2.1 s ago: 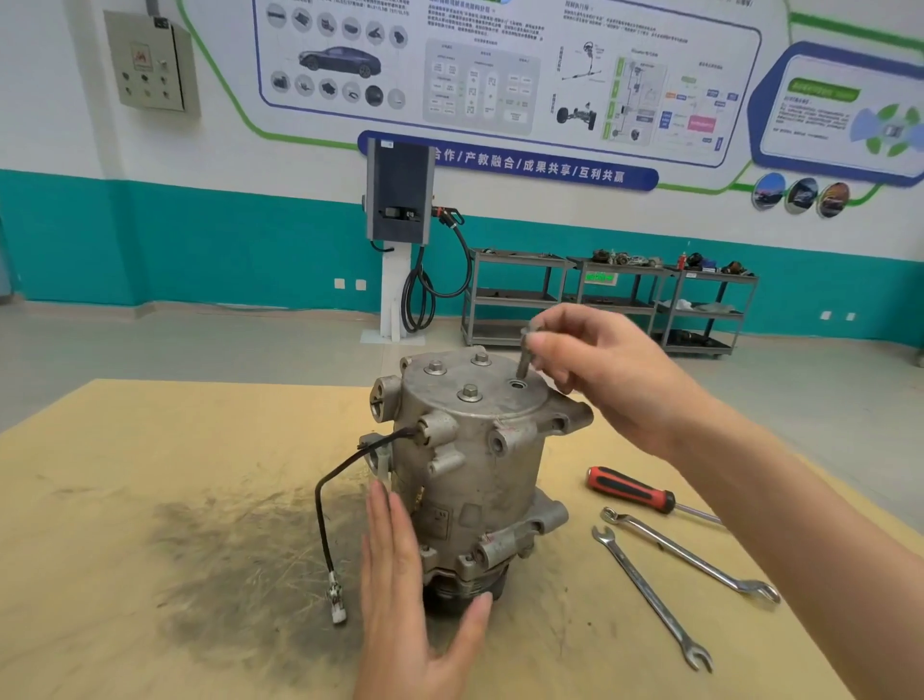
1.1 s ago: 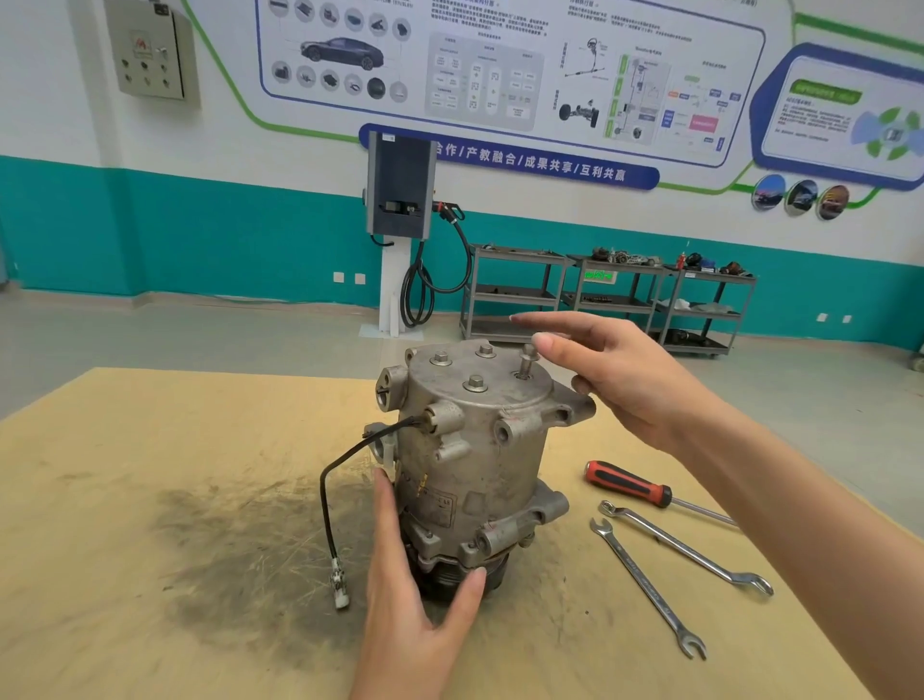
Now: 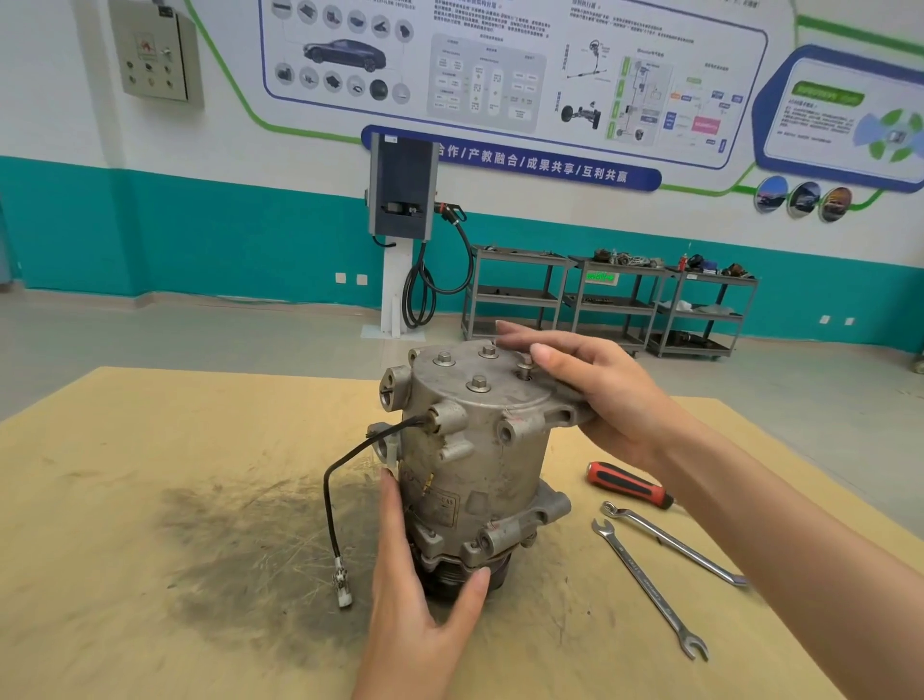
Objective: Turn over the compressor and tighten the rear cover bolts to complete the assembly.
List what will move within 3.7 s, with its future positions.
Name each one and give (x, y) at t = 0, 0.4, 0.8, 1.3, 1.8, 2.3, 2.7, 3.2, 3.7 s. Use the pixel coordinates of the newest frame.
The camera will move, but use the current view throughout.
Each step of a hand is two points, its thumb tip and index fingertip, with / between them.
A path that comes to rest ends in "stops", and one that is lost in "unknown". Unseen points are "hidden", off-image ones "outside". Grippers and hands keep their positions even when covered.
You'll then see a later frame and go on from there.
right hand: (527, 357)/(499, 349) (519, 358)/(496, 356) (518, 355)/(503, 355) (522, 367)/(505, 360) (517, 366)/(504, 368) (523, 367)/(519, 370) (515, 370)/(518, 367) (502, 366)/(521, 369) (500, 369)/(524, 368)

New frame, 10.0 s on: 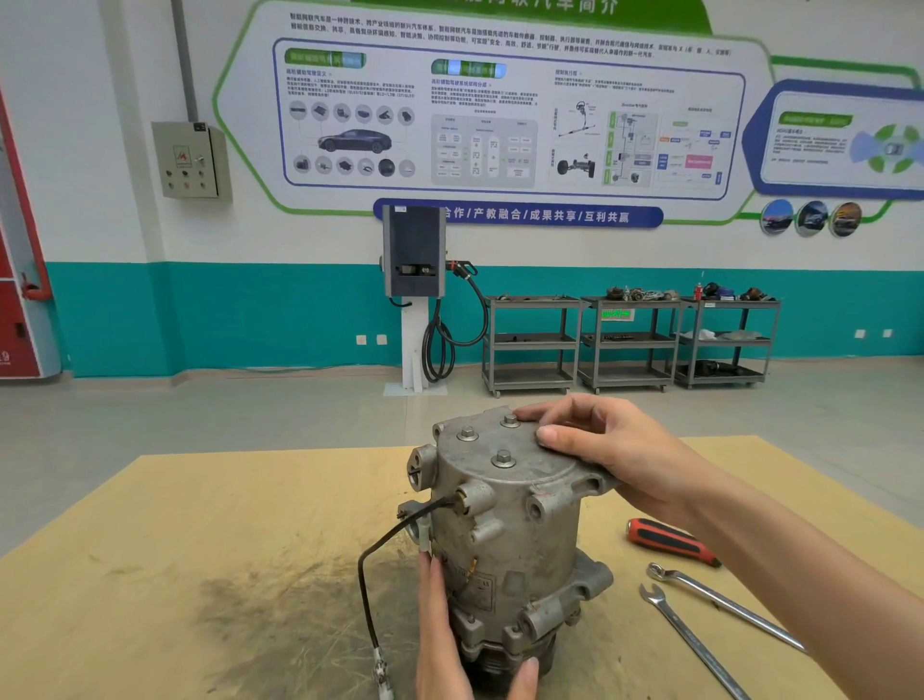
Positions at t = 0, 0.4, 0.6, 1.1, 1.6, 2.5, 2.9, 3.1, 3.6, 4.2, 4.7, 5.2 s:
offset ring wrench: (731, 606) (731, 606) (731, 606) (731, 606) (731, 606) (731, 606) (731, 606) (731, 606) (731, 606) (735, 598) (664, 434) (643, 425)

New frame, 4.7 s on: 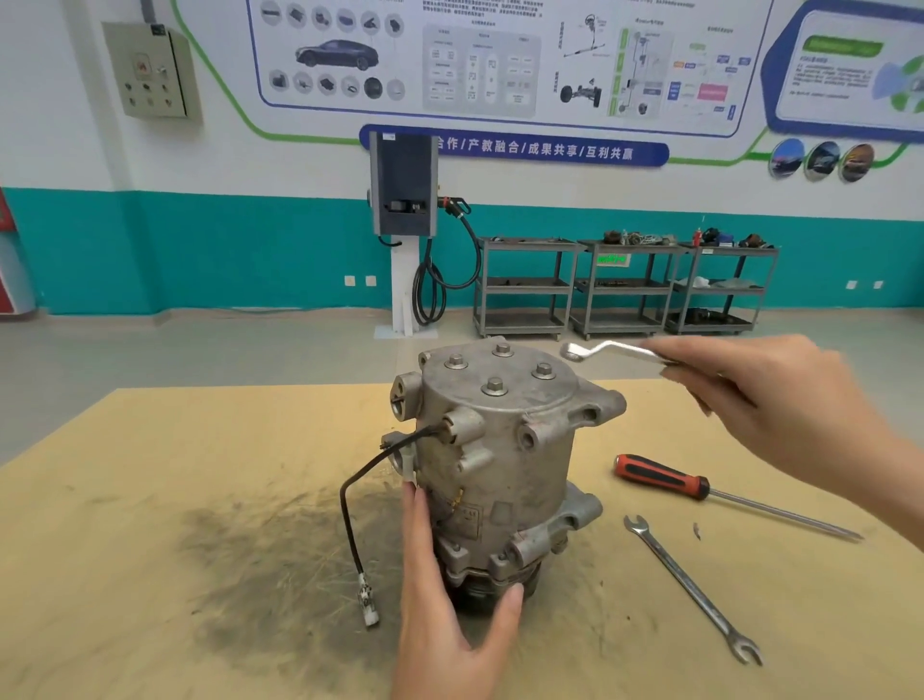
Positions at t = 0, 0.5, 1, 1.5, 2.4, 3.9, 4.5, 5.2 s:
offset ring wrench: (676, 361) (653, 351) (642, 344) (654, 364) (653, 360) (658, 364) (659, 365) (668, 354)
left hand: (525, 595)/(420, 482) (524, 595)/(419, 484) (524, 594)/(425, 483) (517, 588)/(416, 483) stops
right hand: (668, 352)/(641, 341) (650, 357)/(605, 339) (645, 346)/(587, 322) (637, 369)/(568, 325) (652, 380)/(601, 344) (688, 415)/(620, 360) (640, 362)/(574, 310) (646, 349)/(597, 319)

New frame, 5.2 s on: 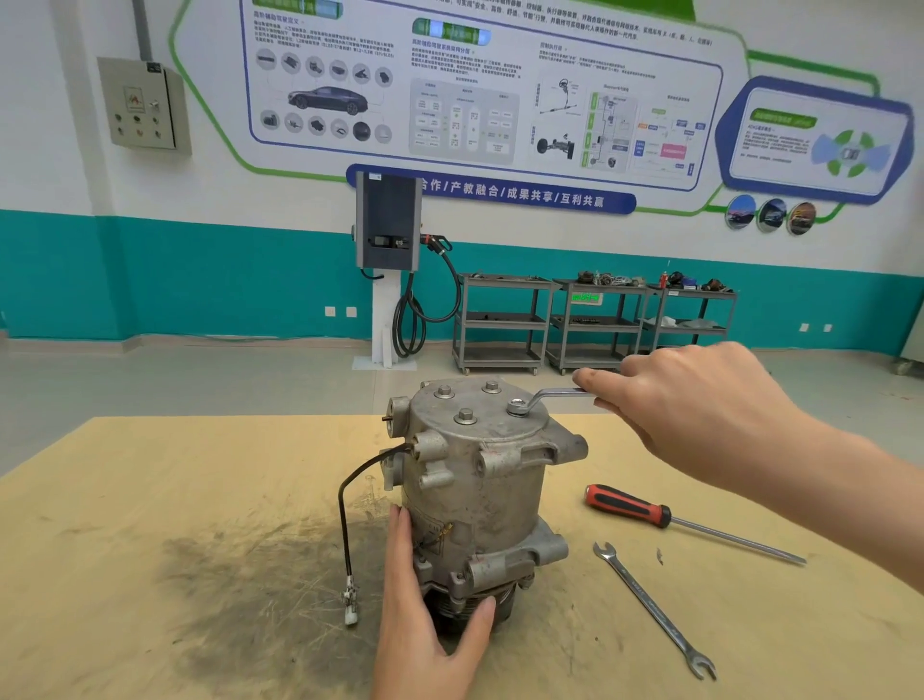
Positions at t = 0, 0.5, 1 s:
offset ring wrench: (621, 393) (643, 376) (659, 541)
left hand: (491, 604)/(405, 509) (501, 621)/(405, 510) (494, 613)/(402, 506)
right hand: (606, 388)/(565, 361) (675, 403)/(639, 359) (640, 522)/(640, 528)

